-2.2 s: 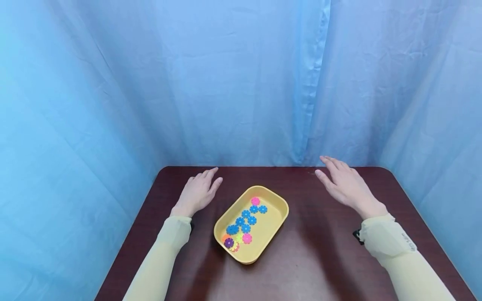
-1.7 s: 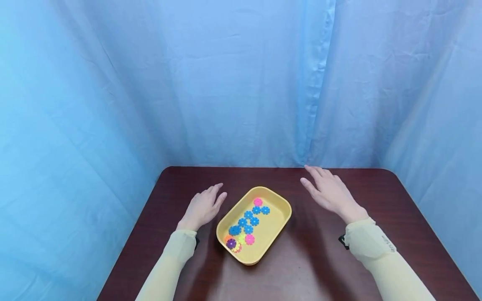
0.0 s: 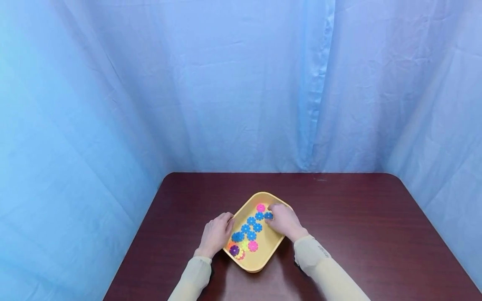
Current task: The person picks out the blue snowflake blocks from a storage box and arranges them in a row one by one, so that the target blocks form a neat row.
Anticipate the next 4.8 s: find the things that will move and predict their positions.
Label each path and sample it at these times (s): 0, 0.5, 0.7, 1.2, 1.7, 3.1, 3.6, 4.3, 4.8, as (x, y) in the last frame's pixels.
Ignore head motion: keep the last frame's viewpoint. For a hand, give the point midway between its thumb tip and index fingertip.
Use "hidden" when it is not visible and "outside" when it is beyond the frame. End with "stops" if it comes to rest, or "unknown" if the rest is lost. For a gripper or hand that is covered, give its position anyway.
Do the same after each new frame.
blue snowflake block: (269, 216) (267, 217) (267, 218) (267, 218) (271, 214) (303, 223) (306, 233) (308, 239) (308, 240)
right hand: (270, 214) (269, 218) (270, 220) (271, 219) (273, 214) (304, 223) (308, 233) (309, 238) (308, 238)

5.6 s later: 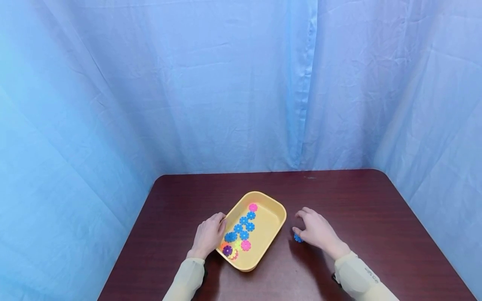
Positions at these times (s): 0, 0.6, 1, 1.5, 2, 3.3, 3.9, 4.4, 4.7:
blue snowflake block: (250, 227) (250, 227) (250, 227) (250, 227) (250, 227) (250, 228) (258, 220) (272, 212) (283, 209)
right hand: (297, 222) (286, 213) (272, 213) (256, 221) (253, 226) (255, 230) (259, 220) (272, 212) (282, 210)

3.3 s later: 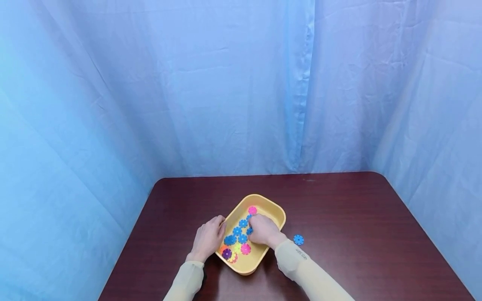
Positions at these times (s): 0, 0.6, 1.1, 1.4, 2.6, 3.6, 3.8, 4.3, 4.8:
blue snowflake block: (249, 231) (258, 222) (272, 214) (282, 211) (308, 221) (312, 237) stops
right hand: (255, 232) (258, 223) (271, 214) (281, 212) (308, 220) (312, 235) stops

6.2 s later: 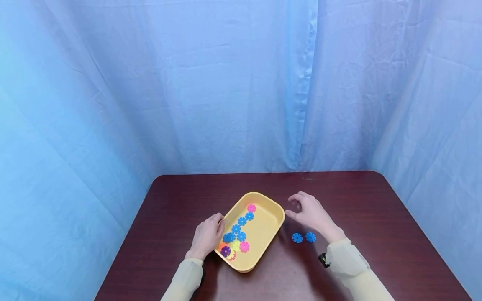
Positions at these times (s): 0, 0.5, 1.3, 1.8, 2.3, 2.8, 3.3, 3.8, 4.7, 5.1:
right hand: (290, 207) (279, 206) (255, 212) (245, 217) (244, 226) (245, 234) stops

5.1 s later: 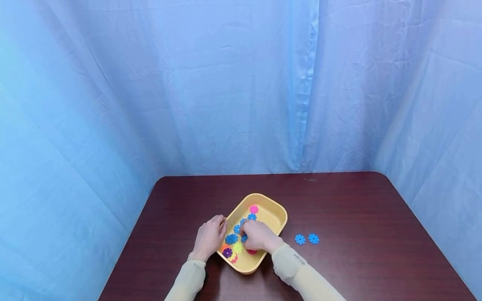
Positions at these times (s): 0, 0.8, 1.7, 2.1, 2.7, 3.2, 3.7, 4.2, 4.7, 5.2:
blue snowflake block: (244, 238) (251, 224) (272, 216) (284, 215) (305, 217) (317, 221) (326, 229) (327, 236) stops
right hand: (248, 238) (252, 226) (271, 217) (283, 215) (303, 217) (315, 221) (323, 229) (326, 235) stops

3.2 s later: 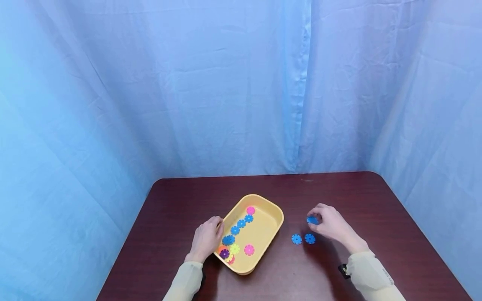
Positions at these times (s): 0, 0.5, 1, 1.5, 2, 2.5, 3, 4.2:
blue snowflake block: (313, 221) (321, 229) (323, 235) (322, 237) (322, 237) (322, 236) (323, 238) hidden
right hand: (311, 220) (319, 228) (322, 234) (322, 235) (321, 235) (320, 232) (311, 214) (259, 197)

